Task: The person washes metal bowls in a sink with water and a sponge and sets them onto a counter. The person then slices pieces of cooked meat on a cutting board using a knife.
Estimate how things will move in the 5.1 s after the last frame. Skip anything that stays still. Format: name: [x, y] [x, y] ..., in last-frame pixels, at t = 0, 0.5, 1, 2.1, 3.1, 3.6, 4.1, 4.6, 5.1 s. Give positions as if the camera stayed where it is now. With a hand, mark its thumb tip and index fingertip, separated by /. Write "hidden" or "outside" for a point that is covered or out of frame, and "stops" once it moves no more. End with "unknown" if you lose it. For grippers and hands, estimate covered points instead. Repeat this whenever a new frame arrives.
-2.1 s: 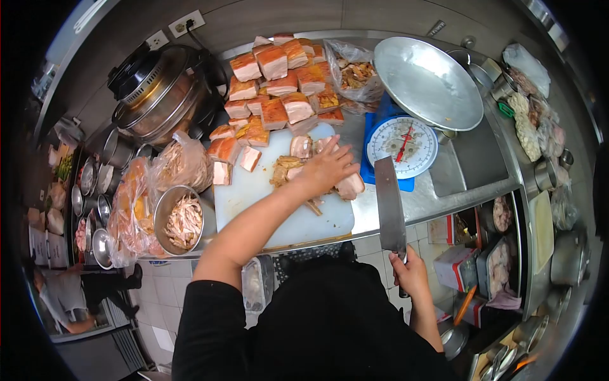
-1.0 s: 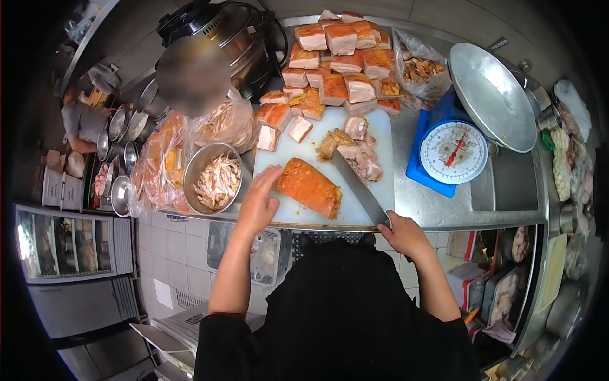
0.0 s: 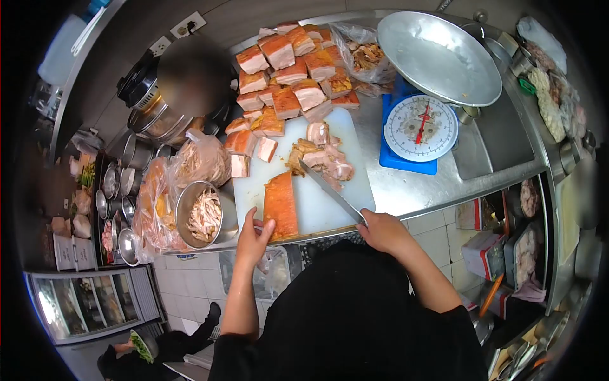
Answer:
large kitchen knife: [336, 195] [336, 194] [336, 195] [287, 184] [284, 190] [271, 183] [268, 180] [288, 191] [287, 191]
left hand: [274, 220]/[257, 209] [293, 228]/[268, 196] [252, 226]/[241, 203] [264, 182]/[263, 176] [274, 195]/[263, 186] [278, 197]/[263, 188] stops
right hand: [361, 225]/[366, 218] [361, 224]/[367, 217] [360, 225]/[366, 217] [317, 208]/[323, 193] [309, 212]/[321, 201] [289, 193]/[302, 193] [290, 190]/[303, 192] [301, 202]/[313, 199] [309, 205]/[316, 198]

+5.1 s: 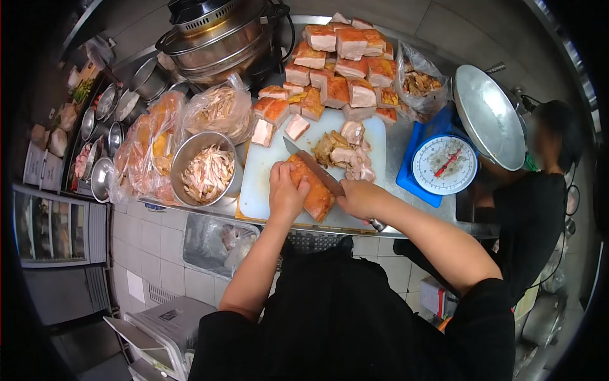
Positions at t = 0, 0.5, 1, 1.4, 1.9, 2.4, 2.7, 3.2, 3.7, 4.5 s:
large kitchen knife: [324, 177] [320, 179] [357, 190] [355, 191] [351, 194] [342, 191] [327, 177] [314, 170] [346, 178] [345, 182]
slab of roast pork belly: [310, 189] [309, 189] [309, 189] [295, 172] [298, 186] stops
long strip of pork trimming: hidden [321, 170] [339, 160] [339, 165] [339, 165] [339, 165] [339, 165] [339, 165] [350, 163] [346, 164]
small pork end trimming: hidden hidden hidden hidden hidden hidden hidden [317, 168] [362, 181] [354, 188]
left hand: [304, 178]/[293, 165] [304, 179]/[293, 167] [305, 205]/[329, 181] [307, 185]/[297, 159] [312, 188]/[303, 164] [312, 185]/[305, 167] [312, 184]/[305, 165] [314, 184]/[307, 164] [297, 187]/[288, 167] [290, 142]/[306, 150]
right hand: [344, 198]/[348, 193] [346, 208]/[346, 200] [374, 217]/[382, 214] [376, 228]/[381, 220] [369, 230]/[375, 222] [371, 230]/[377, 219] [353, 208]/[356, 200] [336, 200]/[339, 194] [362, 208]/[368, 209] [364, 220]/[367, 210]

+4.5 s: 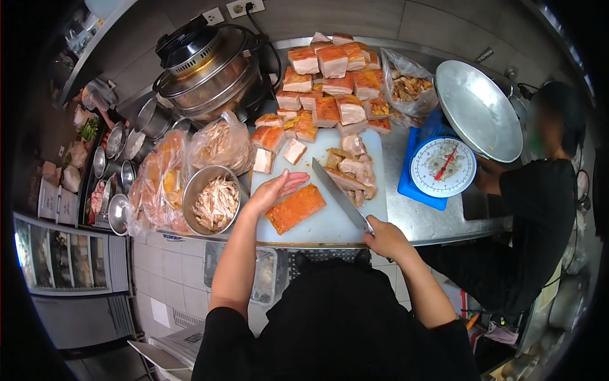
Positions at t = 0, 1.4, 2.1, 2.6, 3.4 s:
large kitchen knife: [344, 199] [310, 231] [303, 234] [304, 231] [320, 219]
left hand: [286, 168]/[302, 173] [280, 203]/[281, 200] [281, 206]/[279, 201] [286, 217]/[272, 200] [292, 212]/[282, 192]
right hand: [366, 233]/[368, 224] [335, 273]/[344, 263] [325, 276]/[335, 269] [326, 274]/[338, 268] [342, 263]/[351, 252]

